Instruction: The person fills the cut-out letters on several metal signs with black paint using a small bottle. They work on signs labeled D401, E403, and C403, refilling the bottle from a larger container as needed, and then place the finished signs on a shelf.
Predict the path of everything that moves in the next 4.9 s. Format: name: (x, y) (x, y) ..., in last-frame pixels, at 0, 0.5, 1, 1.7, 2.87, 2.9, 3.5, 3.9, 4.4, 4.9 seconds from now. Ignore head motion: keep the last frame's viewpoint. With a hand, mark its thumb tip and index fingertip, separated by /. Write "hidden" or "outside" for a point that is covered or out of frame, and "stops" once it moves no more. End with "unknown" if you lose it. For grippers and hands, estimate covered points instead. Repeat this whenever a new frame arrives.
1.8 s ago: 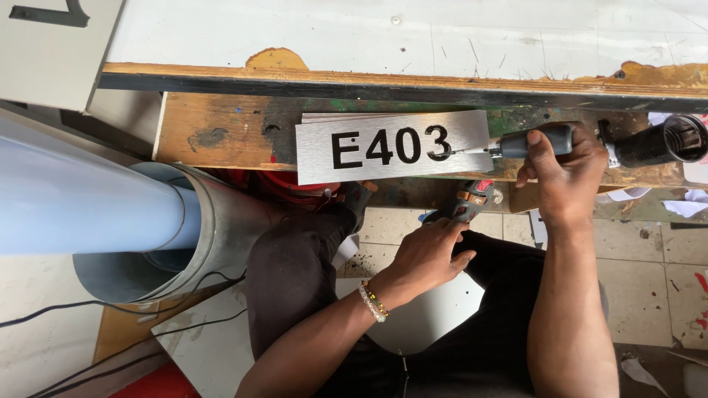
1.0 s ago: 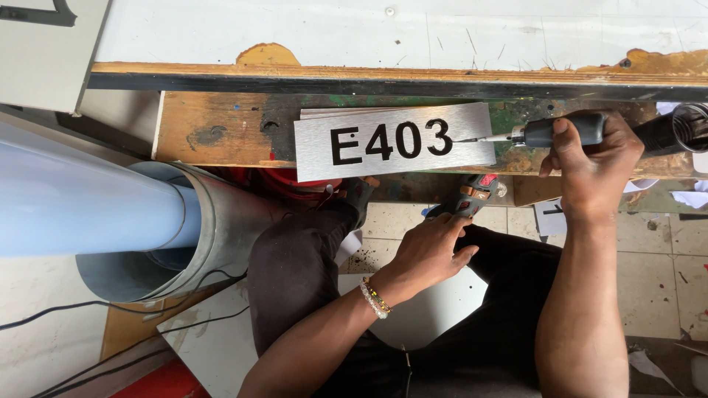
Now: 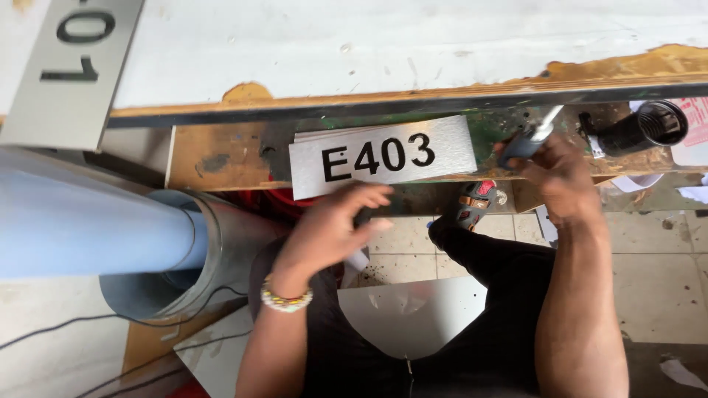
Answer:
small black paint squeeze bottle: (524, 144) (519, 135) (502, 130) (510, 125) (523, 134) (523, 133) (535, 139) (539, 139) (532, 132) (529, 130)
metal sign E403: (382, 157) (382, 157) (381, 154) (380, 154) (380, 157) (380, 159) (366, 194) (384, 253) (282, 144) (215, 68)
left hand: (389, 225)/(390, 196) (338, 192)/(314, 136) (336, 198)/(312, 137) (333, 196)/(310, 137) (325, 206)/(306, 142) (325, 208)/(305, 143) (319, 264)/(291, 197) (308, 378)/(264, 274) (226, 330)/(136, 240) (247, 164)/(8, 175)
right hand: (511, 163)/(511, 141) (513, 133)/(516, 129) (489, 128)/(500, 134) (494, 121)/(505, 131) (520, 156)/(528, 128) (520, 157)/(527, 128) (517, 155)/(529, 130) (519, 157)/(534, 130) (513, 154)/(532, 124) (511, 153)/(532, 121)

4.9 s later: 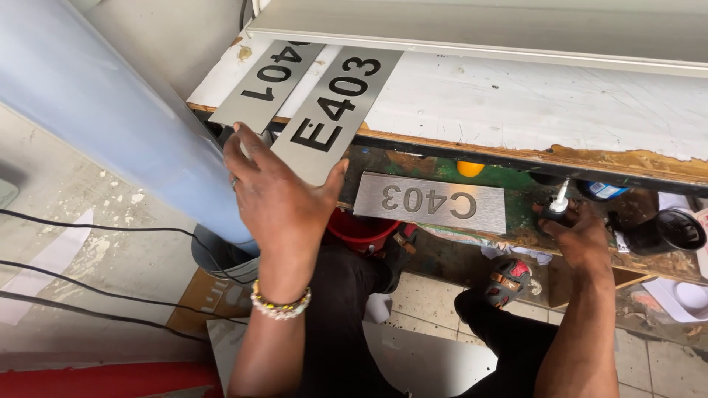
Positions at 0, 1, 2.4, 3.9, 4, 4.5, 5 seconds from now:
small black paint squeeze bottle: (559, 208) (552, 209) (543, 193) (550, 196) (551, 197) (557, 204) (555, 210)
metal sign E403: (336, 108) (331, 94) (327, 89) stops
left hand: (345, 162)/(237, 127) (331, 145)/(323, 147) (399, 203)/(394, 170) (399, 229)/(396, 176) stops
right hand: (540, 222)/(563, 202) (536, 221)/(552, 202) (529, 189)/(535, 206) (529, 188)/(539, 202) (533, 190)/(543, 206) (539, 196)/(546, 213) (536, 203)/(544, 216)

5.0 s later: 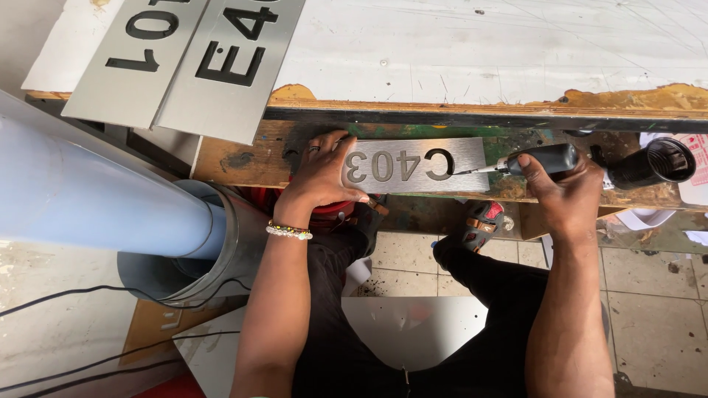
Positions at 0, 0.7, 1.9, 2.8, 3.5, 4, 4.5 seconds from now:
small black paint squeeze bottle: (542, 161) (520, 161) (521, 154) (498, 147) (489, 142) (476, 142) (476, 142)
left hand: (366, 204)/(357, 143) (367, 204)/(357, 143) (355, 205)/(342, 136) stops
right hand: (521, 156)/(530, 170) (496, 156)/(506, 170) (506, 152)/(507, 158) (477, 143)/(483, 163) (468, 138)/(477, 146) (451, 141)/(466, 150) (454, 139)/(471, 148)

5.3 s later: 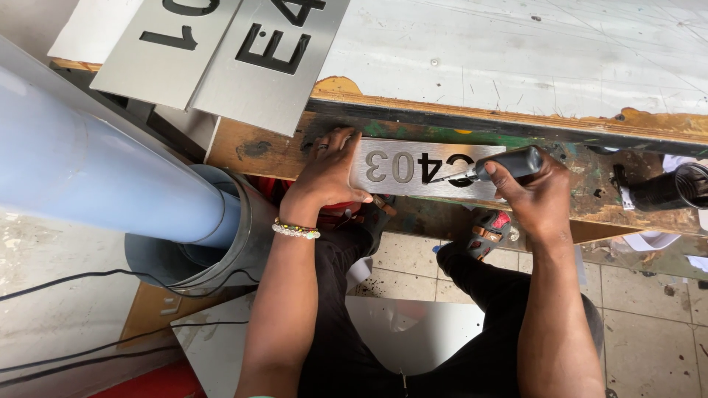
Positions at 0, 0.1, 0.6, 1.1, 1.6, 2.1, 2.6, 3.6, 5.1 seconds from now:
small black paint squeeze bottle: (509, 165) (512, 164) (514, 158) (492, 154) (486, 146) (471, 144) (468, 156) (482, 157) (457, 157)
right hand: (482, 165)/(496, 172) (485, 165)/(499, 173) (492, 157)/(499, 167) (466, 153)/(479, 160) (464, 140)/(480, 146) (452, 139)/(469, 148) (445, 154)/(461, 161) (459, 157)/(478, 165) (435, 158)/(451, 161)

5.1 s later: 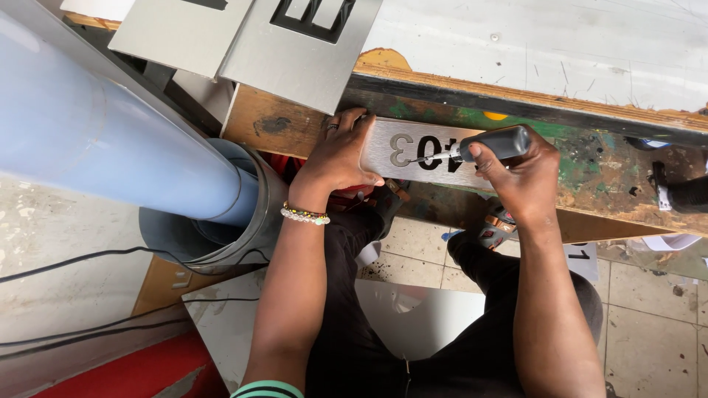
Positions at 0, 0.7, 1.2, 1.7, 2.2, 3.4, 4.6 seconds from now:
small black paint squeeze bottle: (494, 145) (470, 141) (475, 135) (467, 128) (479, 129) (491, 134) (490, 144)
right hand: (470, 145)/(487, 150) (446, 139)/(462, 146) (453, 130)/(469, 137) (444, 123)/(465, 131) (460, 122)/(479, 133) (466, 130)/(481, 136) (467, 139)/(485, 148)

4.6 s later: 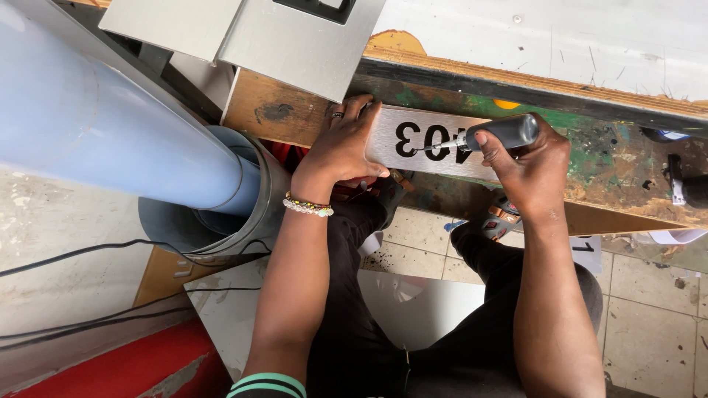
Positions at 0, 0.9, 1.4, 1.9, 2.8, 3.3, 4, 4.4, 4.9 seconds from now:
small black paint squeeze bottle: (502, 134) (538, 133) (583, 138) (629, 147) (653, 143) (650, 141) (639, 138) (625, 136) (625, 136)
metal sign C403: (455, 145) (457, 148) (461, 153) (445, 153) (403, 270) (413, 208) (523, 95) (507, 27) outside
left hand: (386, 179)/(378, 107) (383, 185)/(378, 115) (382, 193)/(378, 124) (375, 200)/(360, 127) (290, 367)/(238, 270) (313, 333)/(210, 257) (488, 261)/(353, 163) (505, 179)/(345, 121) (486, 150)/(376, 109)
right hand: (478, 129)/(497, 138) (515, 129)/(521, 140) (563, 131)/(561, 148) (612, 130)/(604, 147) (653, 130)/(642, 167) (639, 127)/(632, 165) (632, 127)/(623, 153) (618, 124)/(611, 155) (617, 126)/(610, 151)

